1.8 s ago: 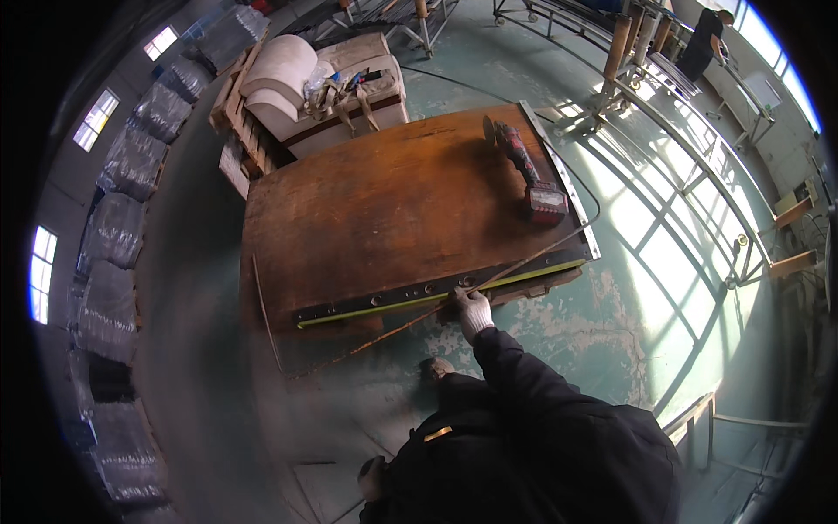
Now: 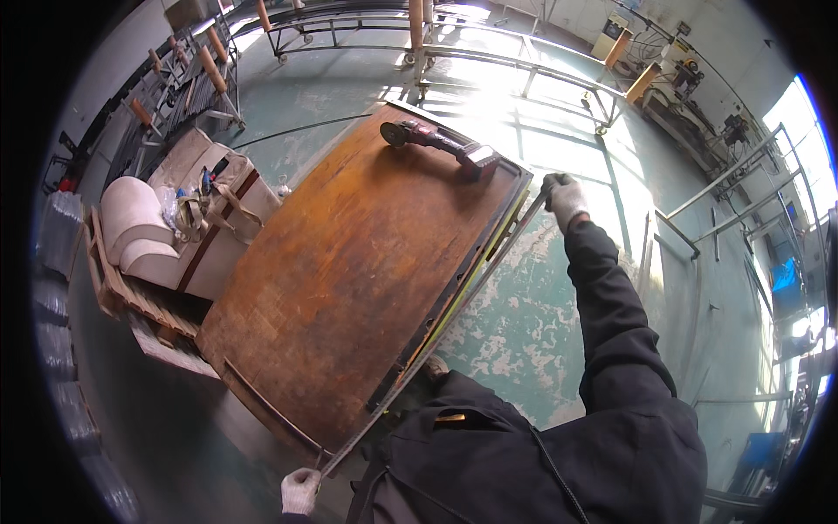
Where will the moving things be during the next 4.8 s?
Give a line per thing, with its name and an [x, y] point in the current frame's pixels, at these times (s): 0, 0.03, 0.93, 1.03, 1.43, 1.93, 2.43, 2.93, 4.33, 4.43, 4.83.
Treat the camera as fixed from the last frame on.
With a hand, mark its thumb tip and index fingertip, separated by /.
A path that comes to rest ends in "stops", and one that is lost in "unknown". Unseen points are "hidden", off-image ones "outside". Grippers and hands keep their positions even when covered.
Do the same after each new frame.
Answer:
U-shaped bent metal rod: [445, 312] [445, 312] [442, 319] [441, 319] [441, 317] [441, 313] [446, 309] [437, 340] [462, 320] stops
tape measure: [448, 327] [448, 329] [430, 289] [434, 289] [440, 282] [442, 277] [434, 287] [397, 348] [369, 379] stops
left hand: [321, 468]/[321, 471] [315, 478]/[316, 481] [346, 403]/[346, 411] [347, 401]/[347, 409] [355, 390]/[354, 398] [360, 384]/[359, 391] [360, 382]/[356, 390] [318, 454]/[316, 459] [315, 461]/[315, 467] stops
right hand: [530, 188]/[527, 190] [543, 171]/[539, 175] [435, 314]/[448, 325] [435, 313]/[447, 323] [432, 314]/[441, 321] [433, 314]/[441, 322] [438, 310]/[442, 318] [447, 306]/[443, 311] [467, 288]/[467, 291] stops

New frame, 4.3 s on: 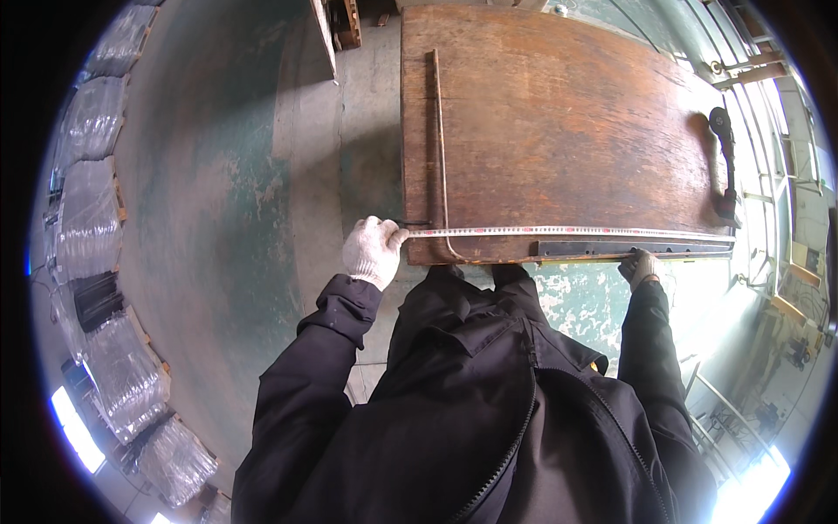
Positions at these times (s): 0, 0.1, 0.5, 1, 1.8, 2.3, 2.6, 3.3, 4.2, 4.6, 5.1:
tape measure: [563, 231] [563, 230] [563, 232] [562, 234] [563, 234] [562, 234] [563, 233] [596, 233] [591, 233] [589, 231] [581, 228]
left hand: [406, 231]/[394, 236] [406, 232]/[394, 236] [406, 233]/[394, 235] [400, 237]/[391, 234] [404, 238]/[394, 238] [404, 237]/[394, 238] [402, 236]/[394, 238] [388, 235]/[380, 239] [389, 237]/[379, 238] [387, 236]/[378, 237] [399, 229]/[389, 233]
right hand: [632, 248]/[629, 249] [633, 249]/[630, 250] [635, 250]/[632, 251] [633, 249]/[629, 250] [632, 249]/[630, 250] [633, 249]/[629, 250] [634, 250]/[630, 250] [615, 253]/[612, 255] [615, 249]/[613, 253] [617, 250]/[616, 253] [628, 247]/[622, 247]

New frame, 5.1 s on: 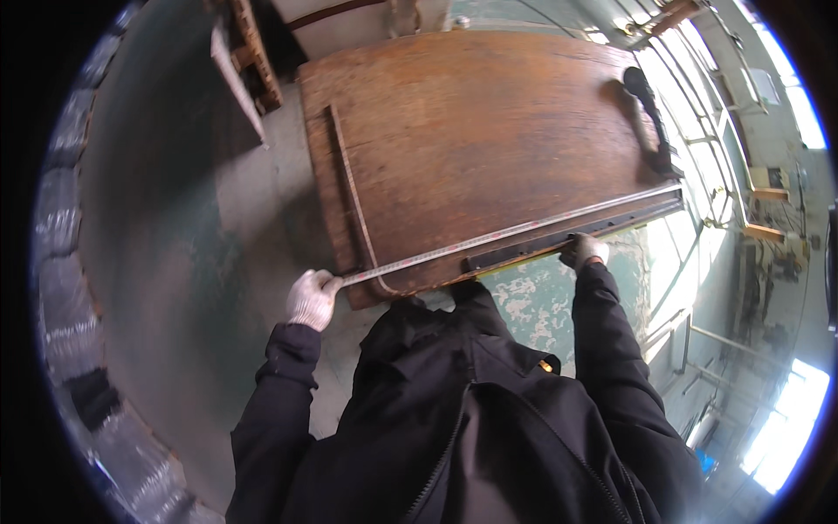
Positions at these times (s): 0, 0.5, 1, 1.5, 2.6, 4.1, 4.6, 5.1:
tape measure: [511, 232] [497, 234] [496, 235] [501, 236] [503, 231] [494, 236] [520, 229] [522, 224]

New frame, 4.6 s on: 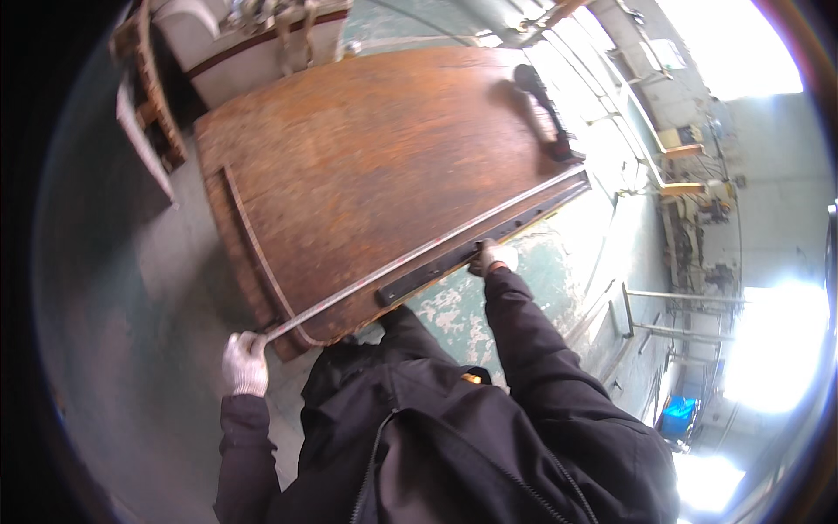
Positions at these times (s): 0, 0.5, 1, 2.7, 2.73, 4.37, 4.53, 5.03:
U-shaped bent metal rod: [454, 270] [453, 268] [451, 272] [465, 262] [465, 262] [463, 239] [391, 214] [391, 214]
tape measure: [426, 249] [428, 243] [416, 253] [402, 262] [402, 262] [503, 184] [505, 179] hidden
left hand: [262, 337]/[258, 344] [256, 338]/[252, 343] [263, 337]/[259, 343] [269, 336]/[263, 344] [269, 336]/[263, 344] [407, 220]/[393, 227] [430, 203]/[418, 209] [486, 167]/[477, 168]
right hand: [474, 252]/[480, 252] [478, 243]/[477, 257] [480, 243]/[478, 248] [488, 236]/[482, 239] [488, 236]/[482, 239] [449, 241]/[448, 252] [471, 248]/[468, 261] [568, 278]/[558, 285]

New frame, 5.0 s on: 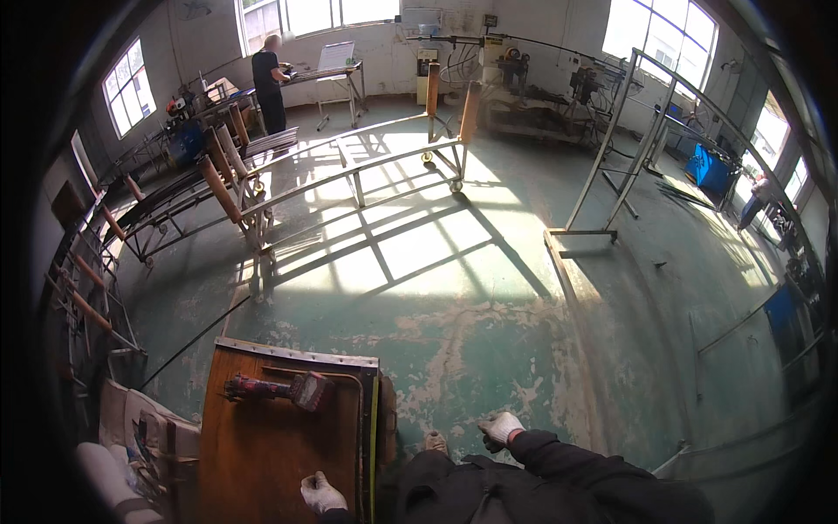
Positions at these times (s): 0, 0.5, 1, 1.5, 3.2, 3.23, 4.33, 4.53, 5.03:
left hand: [314, 473]/[314, 477] [322, 450]/[312, 455] [450, 255]/[445, 261] [495, 161]/[491, 166] [477, 35]/[476, 35] [476, 35]/[475, 34] [470, 38]/[468, 39] stops
right hand: [478, 423]/[482, 432] [539, 380]/[548, 384] [530, 226]/[533, 235] [570, 223]/[570, 231] [509, 31]/[509, 31] [508, 31]/[509, 30] [510, 17]/[509, 19] stops

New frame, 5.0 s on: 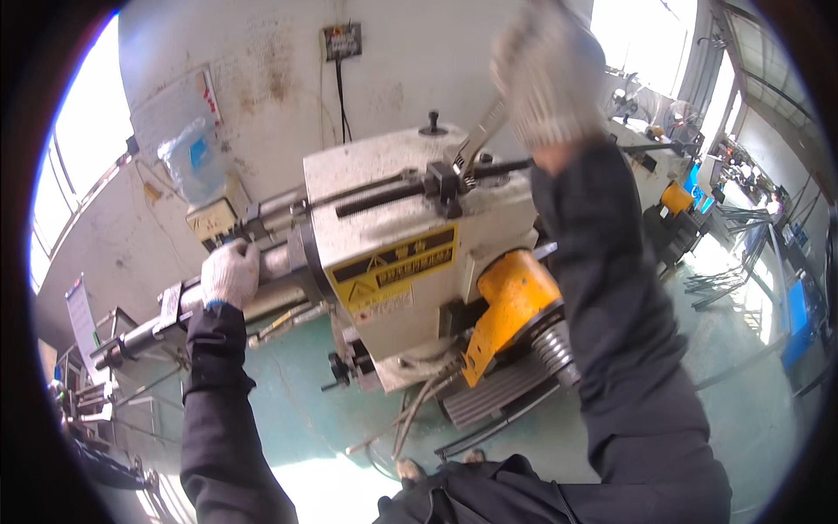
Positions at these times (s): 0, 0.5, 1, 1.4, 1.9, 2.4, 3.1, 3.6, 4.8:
silver adjustable wrench: [495, 121] [529, 221] [546, 131] [535, 199] hidden hidden [367, 161] hidden hidden
dark combination spanner: [356, 190] [356, 190] [356, 190] [356, 190] [356, 190] [356, 190] [356, 190] hidden [190, 447]
left hand: [254, 244]/[249, 254] [253, 242]/[247, 251] [255, 244]/[249, 251] [255, 243]/[248, 253] [254, 244]/[250, 254] [256, 246]/[251, 261] [256, 245]/[251, 261] [264, 245]/[259, 256] [187, 450]/[200, 452]
right hand: outside/[513, 38] [662, 240]/[627, 266] [659, 70]/[626, 92] [669, 163]/[629, 209] [390, 61]/[420, 82] [309, 121]/[328, 126] [363, 156]/[361, 144] [323, 228]/[322, 204] [181, 435]/[181, 432]

